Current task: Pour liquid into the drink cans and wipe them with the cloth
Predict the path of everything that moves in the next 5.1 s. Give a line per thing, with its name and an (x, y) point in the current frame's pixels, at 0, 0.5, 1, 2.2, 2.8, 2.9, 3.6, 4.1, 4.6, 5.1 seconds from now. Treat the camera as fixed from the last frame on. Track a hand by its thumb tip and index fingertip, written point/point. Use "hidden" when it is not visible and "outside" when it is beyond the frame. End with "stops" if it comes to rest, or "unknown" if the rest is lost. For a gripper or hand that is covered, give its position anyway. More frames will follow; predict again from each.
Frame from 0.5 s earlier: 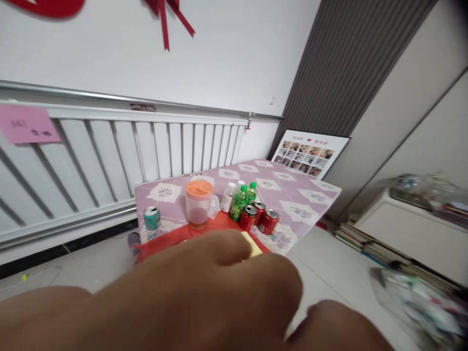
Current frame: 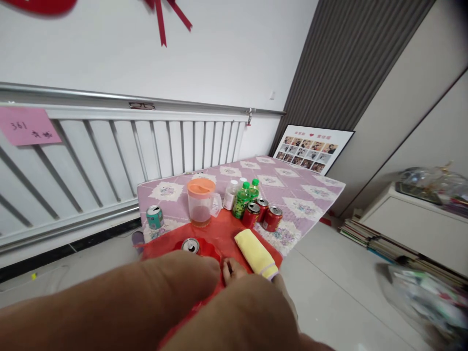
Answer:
clear pitcher with orange lid: (200, 202) (200, 202) (200, 202) (200, 202) (200, 202) (200, 202) (200, 200) (200, 198) (222, 221) (226, 237)

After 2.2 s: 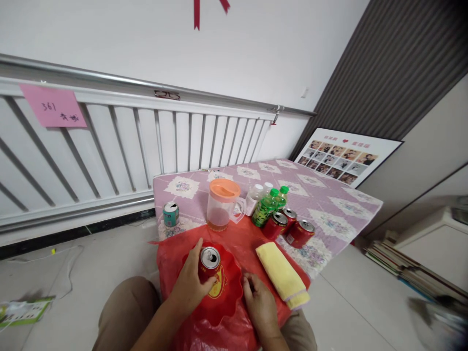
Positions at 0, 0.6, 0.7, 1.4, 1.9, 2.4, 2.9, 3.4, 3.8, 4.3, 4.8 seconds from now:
clear pitcher with orange lid: (222, 205) (222, 205) (222, 205) (220, 204) (224, 203) (255, 238) (260, 258) (256, 262) (253, 264) (250, 262) (248, 260)
left hand: (210, 276)/(201, 241) (208, 278)/(201, 244) (207, 279)/(200, 245) (202, 280)/(201, 251) stops
right hand: (242, 276)/(239, 279) (244, 266)/(242, 270) (246, 252)/(245, 252) (238, 197)/(236, 209) (249, 184)/(250, 202) (285, 202)/(299, 229) (283, 223)/(293, 245) unknown

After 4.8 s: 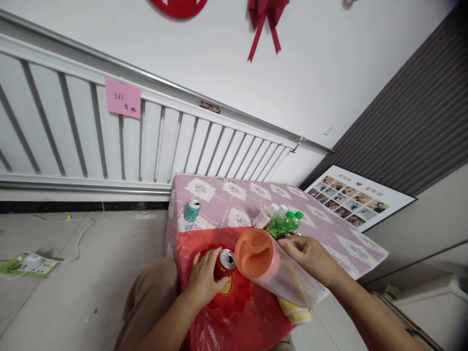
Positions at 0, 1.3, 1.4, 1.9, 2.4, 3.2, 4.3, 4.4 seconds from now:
right hand: (277, 241)/(290, 257) (272, 238)/(283, 254) (272, 238)/(283, 254) (271, 236)/(286, 253) (269, 236)/(286, 252) (268, 235)/(284, 252) stops

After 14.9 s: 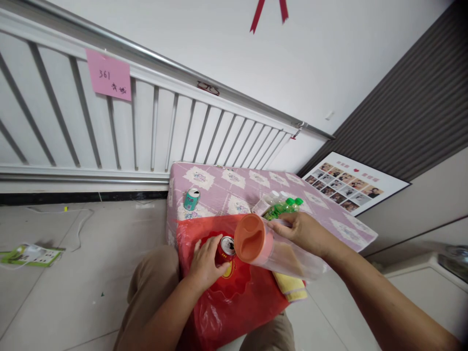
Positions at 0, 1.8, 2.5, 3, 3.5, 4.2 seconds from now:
clear pitcher with orange lid: (276, 249) (246, 203) (240, 203) stops
folded yellow cloth: (290, 287) (290, 287) (290, 287) (290, 287) (272, 273) (284, 271)
left hand: (224, 262)/(224, 236) (216, 263)/(216, 240) (215, 263)/(217, 241) (218, 261)/(215, 239) stops
right hand: (268, 222)/(284, 235) (272, 199)/(264, 208) (271, 210)/(265, 211) (300, 289)/(294, 285) (291, 265)/(288, 260) (308, 262)/(291, 256)

